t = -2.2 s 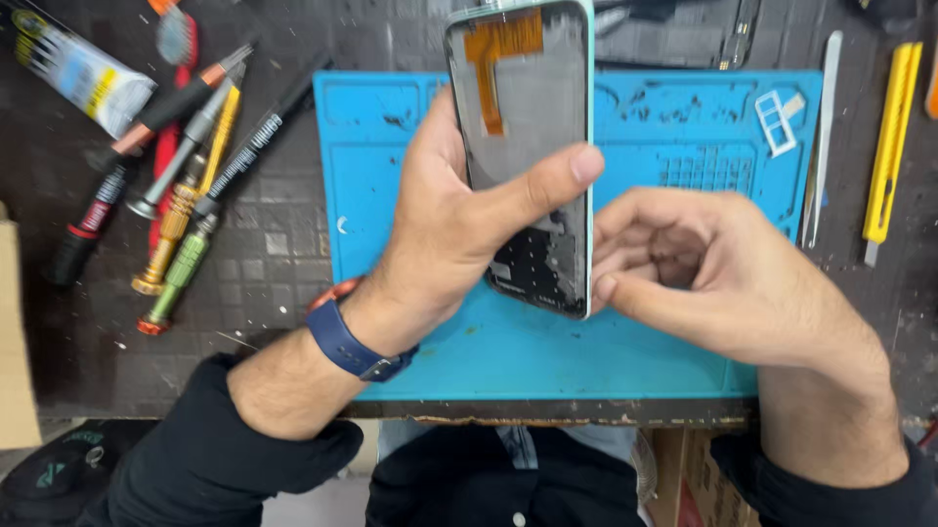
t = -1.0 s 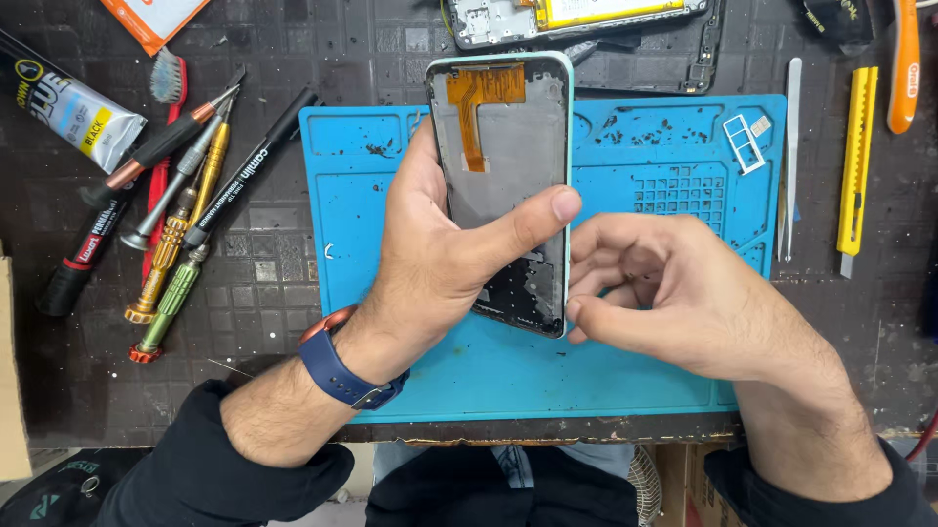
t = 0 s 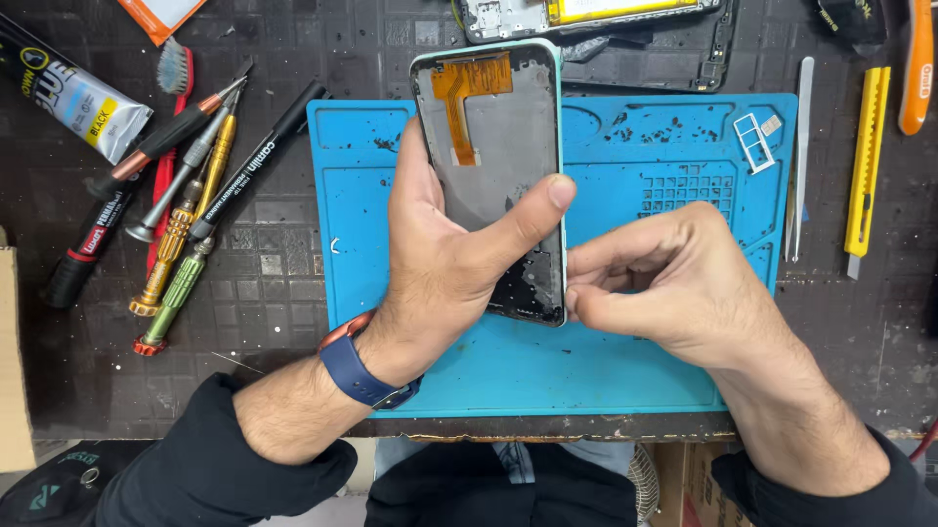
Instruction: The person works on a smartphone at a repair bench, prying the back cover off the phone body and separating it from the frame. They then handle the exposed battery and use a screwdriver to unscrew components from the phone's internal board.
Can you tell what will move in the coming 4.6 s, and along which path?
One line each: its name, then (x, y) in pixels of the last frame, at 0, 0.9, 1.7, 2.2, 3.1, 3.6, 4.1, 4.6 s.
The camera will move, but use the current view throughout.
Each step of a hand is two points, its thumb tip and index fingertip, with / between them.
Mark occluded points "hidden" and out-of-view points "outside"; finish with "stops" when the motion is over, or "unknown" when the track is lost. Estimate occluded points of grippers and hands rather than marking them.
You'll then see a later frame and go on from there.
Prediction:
smartphone with mint-green back cover: (495, 181) (502, 186) (520, 189) (528, 195) (539, 204) (536, 216) (541, 249) (549, 234)
left hand: (563, 193)/(498, 117) (567, 199)/(504, 122) (571, 203)/(514, 117) (578, 210)/(519, 117) (587, 218)/(535, 138) (595, 247)/(538, 141) (599, 315)/(542, 193) (614, 297)/(547, 187)
right hand: (580, 301)/(563, 275) (586, 296)/(571, 274) (586, 293)/(586, 293) (592, 289)/(581, 248) (599, 272)/(588, 263) (585, 294)/(583, 285) (569, 329)/(589, 271) (582, 309)/(612, 303)

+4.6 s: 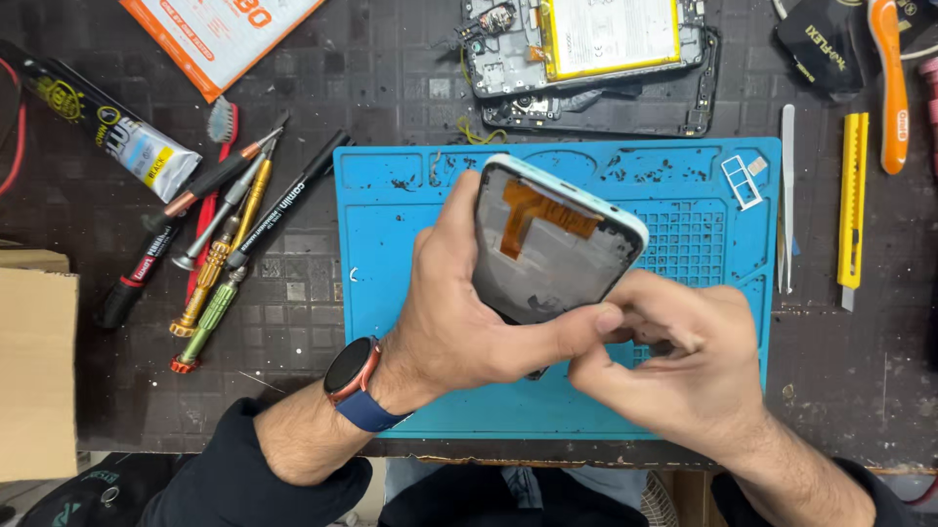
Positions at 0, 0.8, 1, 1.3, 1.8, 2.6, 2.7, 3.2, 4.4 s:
smartphone with mint-green back cover: (551, 263) (566, 266) (565, 267) (587, 296) (517, 258) (497, 221) (498, 220) (492, 223) (492, 224)
left hand: (610, 323)/(548, 221) (606, 282)/(556, 213) (612, 291)/(562, 214) (618, 314)/(590, 240) (516, 214)/(545, 177) (554, 223)/(497, 167) (553, 223)/(497, 168) (545, 216)/(491, 167) (546, 218)/(486, 168)
right hand: (585, 336)/(614, 331) (611, 320)/(637, 177) (614, 309)/(637, 186) (646, 254)/(641, 208) (610, 293)/(581, 250) (584, 331)/(559, 282) (583, 329)/(561, 281) (582, 328)/(568, 287) (575, 322)/(561, 265)

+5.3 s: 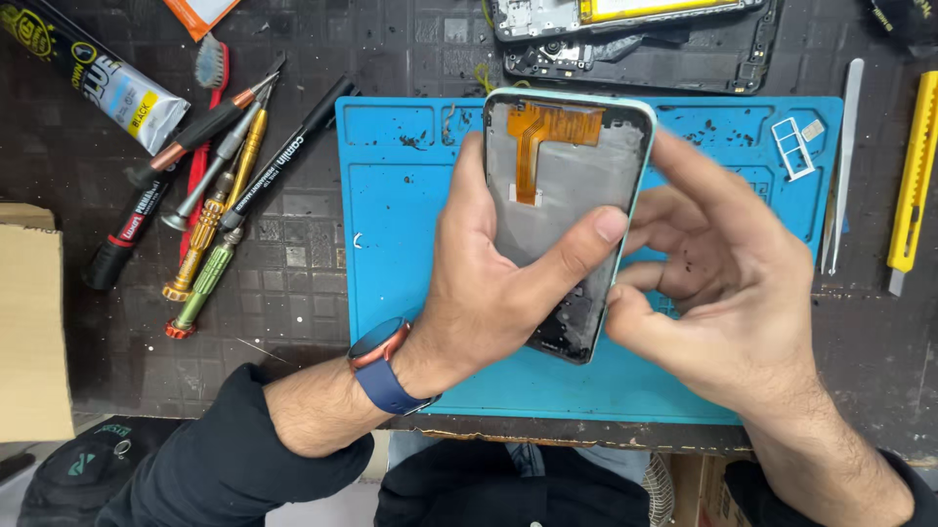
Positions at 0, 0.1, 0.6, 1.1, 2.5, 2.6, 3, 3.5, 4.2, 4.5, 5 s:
smartphone with mint-green back cover: (560, 220) (563, 222) (569, 217) (580, 230) (584, 249) (589, 253) (584, 270) (567, 312) (569, 337) (575, 345) (602, 358)
left hand: (612, 226)/(554, 154) (612, 230)/(559, 160) (613, 212)/(566, 148) (626, 232)/(581, 159) (617, 315)/(566, 172) (617, 322)/(569, 179) (590, 336)/(573, 209) (557, 368)/(573, 260) (541, 384)/(575, 302) (534, 367)/(572, 310) (577, 323)/(563, 322)
right hand: (614, 291)/(655, 129) (619, 290)/(666, 114) (631, 268)/(676, 96) (641, 241)/(692, 112) (711, 217)/(705, 202) (711, 223)/(706, 213) (693, 284)/(673, 197) (672, 335)/(631, 262) (680, 330)/(658, 319) (675, 336)/(658, 325) (691, 352)/(654, 339)

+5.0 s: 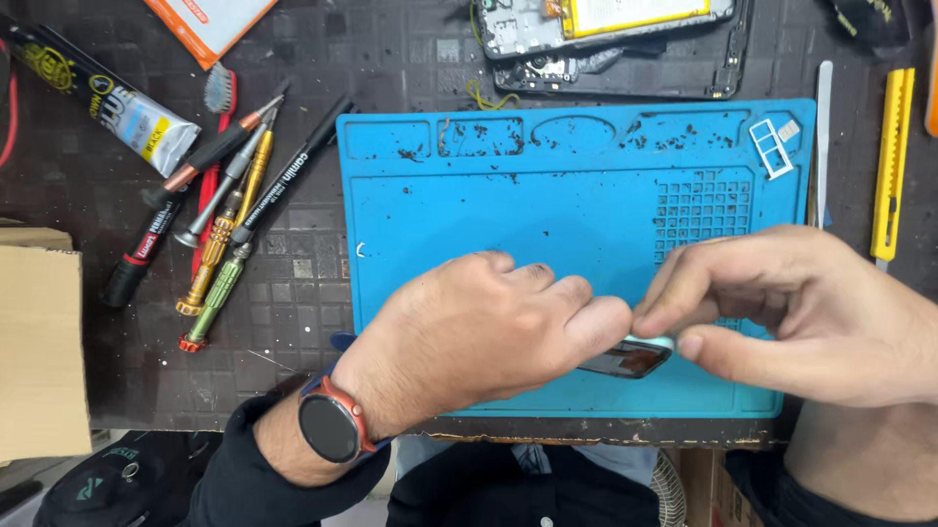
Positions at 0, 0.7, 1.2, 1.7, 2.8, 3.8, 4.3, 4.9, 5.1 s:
smartphone with mint-green back cover: (601, 356) (632, 153) (530, 222) (505, 210) (492, 210) (477, 222) (490, 222) (491, 224) (513, 226)
left hand: (576, 323)/(561, 322) (601, 257)/(518, 157) (502, 159)/(441, 102) (447, 133)/(429, 107) (450, 147)/(408, 73) (479, 200)/(409, 130) (491, 196)/(404, 121) (536, 225)/(445, 108) (550, 225)/(481, 100)
right hand: (687, 347)/(652, 336) (728, 235)/(782, 194) (577, 348)/(646, 243) (598, 323)/(608, 233) (605, 300)/(600, 254) (601, 313)/(591, 281) (612, 304)/(598, 262) (594, 325)/(585, 269) (600, 319)/(586, 251)

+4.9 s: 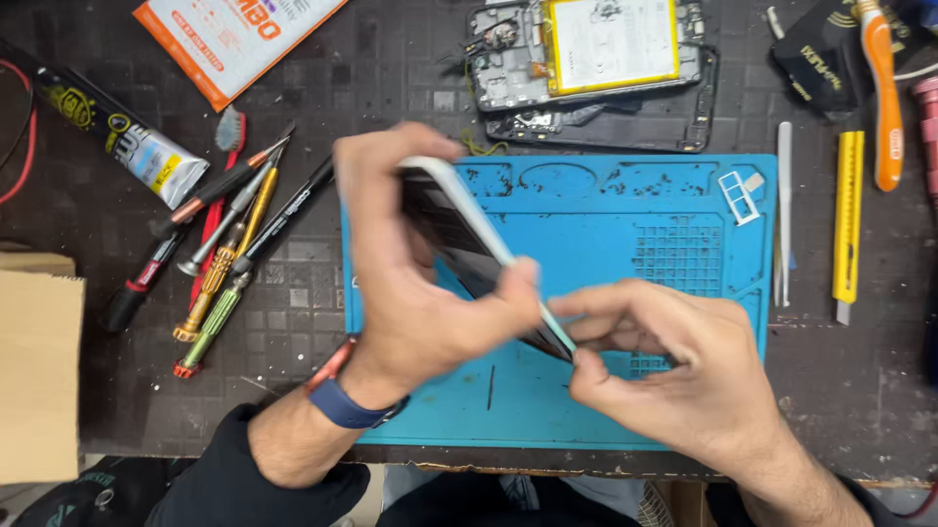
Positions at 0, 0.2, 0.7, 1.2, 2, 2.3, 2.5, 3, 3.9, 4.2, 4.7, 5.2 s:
smartphone with mint-green back cover: (481, 259) (501, 260) (526, 271) (547, 284) (556, 300) (560, 307) (567, 315) (570, 320) (578, 335) (569, 340) (556, 329) (473, 234)
left hand: (522, 262)/(439, 153) (536, 262)/(472, 148) (530, 274)/(518, 172) (558, 299)/(566, 186) (581, 327)/(603, 201) (600, 343)/(606, 214) (604, 347)/(598, 215) (611, 357)/(581, 218) (601, 371)/(607, 245) (589, 378)/(603, 251) (578, 354)/(582, 230) (492, 219)/(373, 132)
right hand: (579, 357)/(570, 303) (584, 351)/(571, 285) (591, 343)/(577, 290) (599, 322)/(587, 307) (615, 291)/(600, 274) (610, 286)/(600, 242) (629, 298)/(635, 189) (635, 280)/(629, 213) (659, 257)/(651, 250) (654, 266)/(644, 261) (655, 268)/(634, 245) (602, 348)/(578, 288)

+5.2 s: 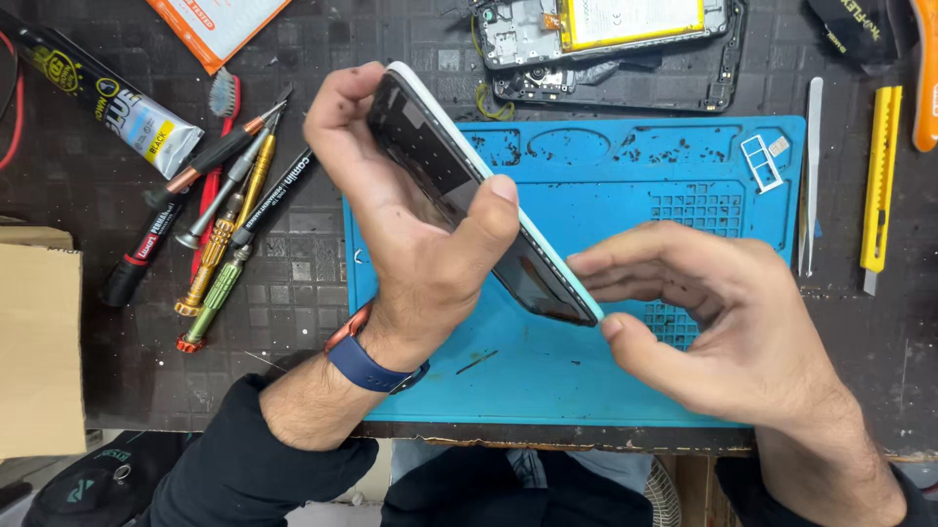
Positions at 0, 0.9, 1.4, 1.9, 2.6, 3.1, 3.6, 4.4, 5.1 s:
smartphone with mint-green back cover: (481, 205) (486, 203) (430, 186) (451, 194) (460, 196) (456, 205) (452, 223) (507, 207) (587, 308)
left hand: (501, 188)/(375, 96) (496, 201)/(378, 101) (409, 172)/(323, 81) (426, 173)/(353, 95) (427, 179)/(376, 59) (431, 201)/(365, 52) (439, 227)/(362, 73) (497, 228)/(481, 45) (581, 317)/(635, 225)
right hand: (614, 322)/(590, 261) (614, 298)/(590, 256) (570, 314)/(554, 240) (561, 312)/(549, 266) (578, 291)/(578, 253) (584, 301)/(574, 246) (573, 308)/(578, 243) (535, 382)/(534, 234) (705, 367)/(683, 241)

